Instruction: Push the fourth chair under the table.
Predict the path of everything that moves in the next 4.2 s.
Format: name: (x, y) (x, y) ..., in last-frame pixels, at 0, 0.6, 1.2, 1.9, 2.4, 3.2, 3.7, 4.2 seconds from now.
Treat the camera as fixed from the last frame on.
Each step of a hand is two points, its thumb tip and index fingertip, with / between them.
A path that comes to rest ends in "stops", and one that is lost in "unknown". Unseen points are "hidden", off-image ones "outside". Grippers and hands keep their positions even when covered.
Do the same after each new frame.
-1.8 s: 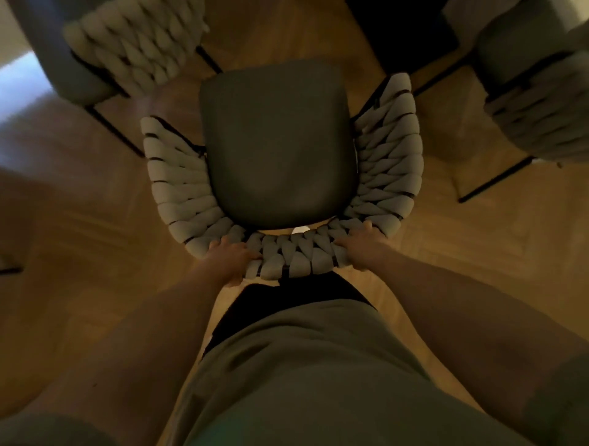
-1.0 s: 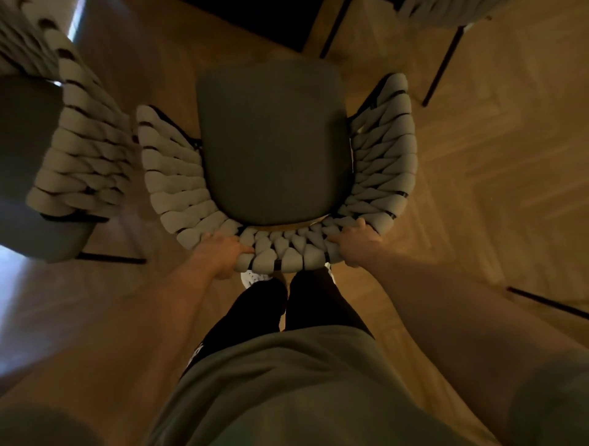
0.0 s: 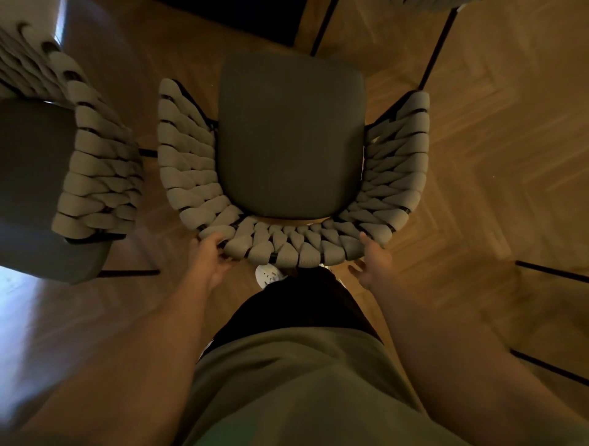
gray woven-back chair with dark seat: (291, 161) (284, 132) (257, 70) (238, 47) (236, 54) (238, 29) stops
left hand: (222, 234)/(214, 234) (214, 189)/(196, 185) (174, 106)/(154, 107) (150, 74)/(137, 74) (150, 83)/(139, 81) (145, 43)/(138, 50) (137, 37)/(130, 49) (138, 40)/(134, 49)
right hand: (359, 234)/(369, 243) (335, 200)/(341, 208) (298, 122)/(305, 135) (272, 98)/(283, 107) (269, 109)/(278, 115) (269, 73)/(279, 79) (254, 80)/(263, 90) (257, 80)/(265, 90)

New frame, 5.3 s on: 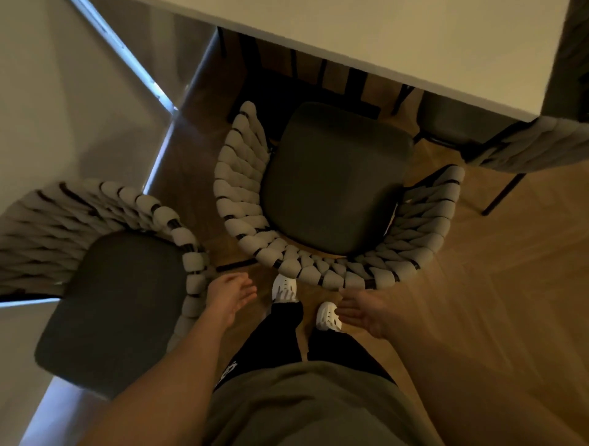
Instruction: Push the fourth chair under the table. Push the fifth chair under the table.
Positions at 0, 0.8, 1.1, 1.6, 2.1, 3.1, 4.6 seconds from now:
gray woven-back chair with dark seat: (124, 290) (99, 313) (91, 313) (95, 302) (83, 339) (85, 349) (96, 338)
left hand: (246, 278)/(248, 279) (176, 342)/(169, 337) (191, 338)/(175, 327) (194, 328)/(189, 314) (169, 409)/(175, 390) (190, 374)/(178, 353) (160, 418)/(161, 388)
right hand: (338, 293)/(338, 298) (232, 318)/(239, 316) (191, 314)/(189, 299) (199, 262)/(186, 267) (201, 347)/(193, 335) (174, 287)/(166, 291) (188, 313)/(192, 310)

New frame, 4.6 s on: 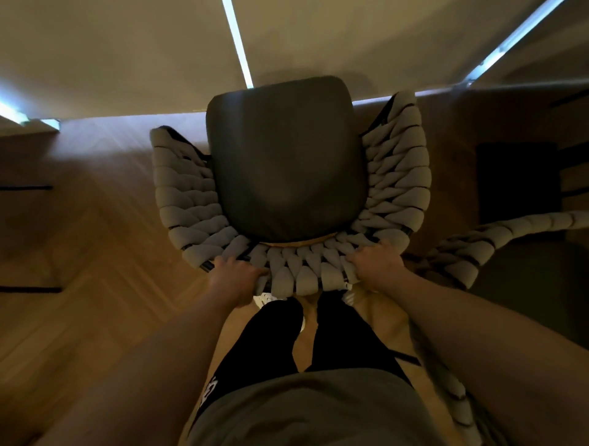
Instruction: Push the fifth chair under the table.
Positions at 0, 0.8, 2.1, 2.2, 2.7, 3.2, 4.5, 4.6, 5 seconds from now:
gray woven-back chair with dark seat: (290, 184) (331, 158) (349, 108) (352, 104) (351, 100) (413, 93) (515, 64) (517, 63) (524, 55)
left hand: (253, 287)/(271, 268) (227, 200)/(252, 196) (253, 77)/(272, 87) (256, 69)/(284, 67) (283, 69)/(283, 70) (348, 44)/(345, 45) (452, 13)/(447, 19) (453, 10)/(445, 21) (450, 1)/(440, 15)
right hand: (357, 266)/(352, 262) (311, 267)/(314, 252) (268, 175)/(287, 164) (264, 171)/(287, 159) (304, 166)/(296, 173) (357, 150)/(348, 162) (459, 112)/(439, 126) (461, 111)/(441, 126) (467, 109)/(449, 125)

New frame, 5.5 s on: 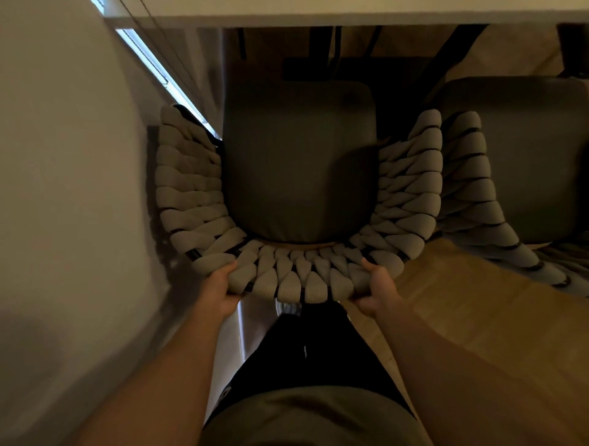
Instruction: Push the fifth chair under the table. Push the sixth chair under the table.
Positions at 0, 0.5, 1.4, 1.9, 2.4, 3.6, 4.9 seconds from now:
gray woven-back chair with dark seat: (299, 186) (300, 185) (305, 128) (303, 119) (302, 119) (302, 114) (302, 114)
left hand: (237, 261)/(238, 257) (242, 266)/(244, 256) (254, 195)/(253, 190) (247, 180)/(248, 181) (244, 182)/(240, 184) (264, 215)/(266, 216) (559, 273)/(525, 277)
right hand: (354, 258)/(351, 262) (353, 264)/(357, 262) (365, 186)/(371, 185) (361, 173)/(364, 175) (355, 175)/(359, 179) (385, 227)/(381, 228) outside

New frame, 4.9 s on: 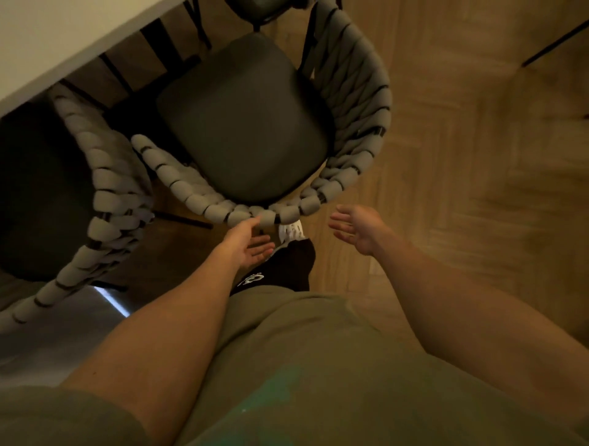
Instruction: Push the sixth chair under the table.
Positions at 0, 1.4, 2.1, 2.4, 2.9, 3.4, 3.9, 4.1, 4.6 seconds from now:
gray woven-back chair with dark seat: (262, 131) (267, 135) (267, 139) (260, 147) (244, 124) (226, 107) (223, 103) (221, 101) (219, 98)
left hand: (262, 218)/(262, 229) (280, 206)/(283, 202) (292, 205)/(282, 206) (290, 210)/(280, 210) (262, 189)/(251, 194) (230, 165)/(224, 171) (214, 157)/(214, 166) (210, 165)/(204, 173) (207, 160)/(202, 171)
right hand: (338, 210)/(332, 210) (356, 141)/(355, 145) (365, 140)/(359, 137) (361, 138)/(355, 137) (337, 117)/(334, 117) (305, 104)/(306, 107) (298, 85)/(302, 95) (304, 83)/(301, 89) (302, 82)/(301, 89)

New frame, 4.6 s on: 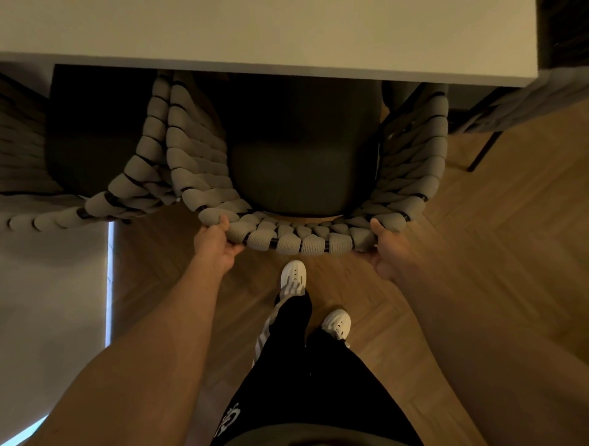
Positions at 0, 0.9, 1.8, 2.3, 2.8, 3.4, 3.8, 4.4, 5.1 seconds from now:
left hand: (229, 219)/(221, 219) (327, 227)/(330, 230) (572, 198)/(570, 203) outside outside outside outside outside outside
right hand: (370, 220)/(366, 223) (437, 273)/(432, 271) outside outside outside outside outside outside outside

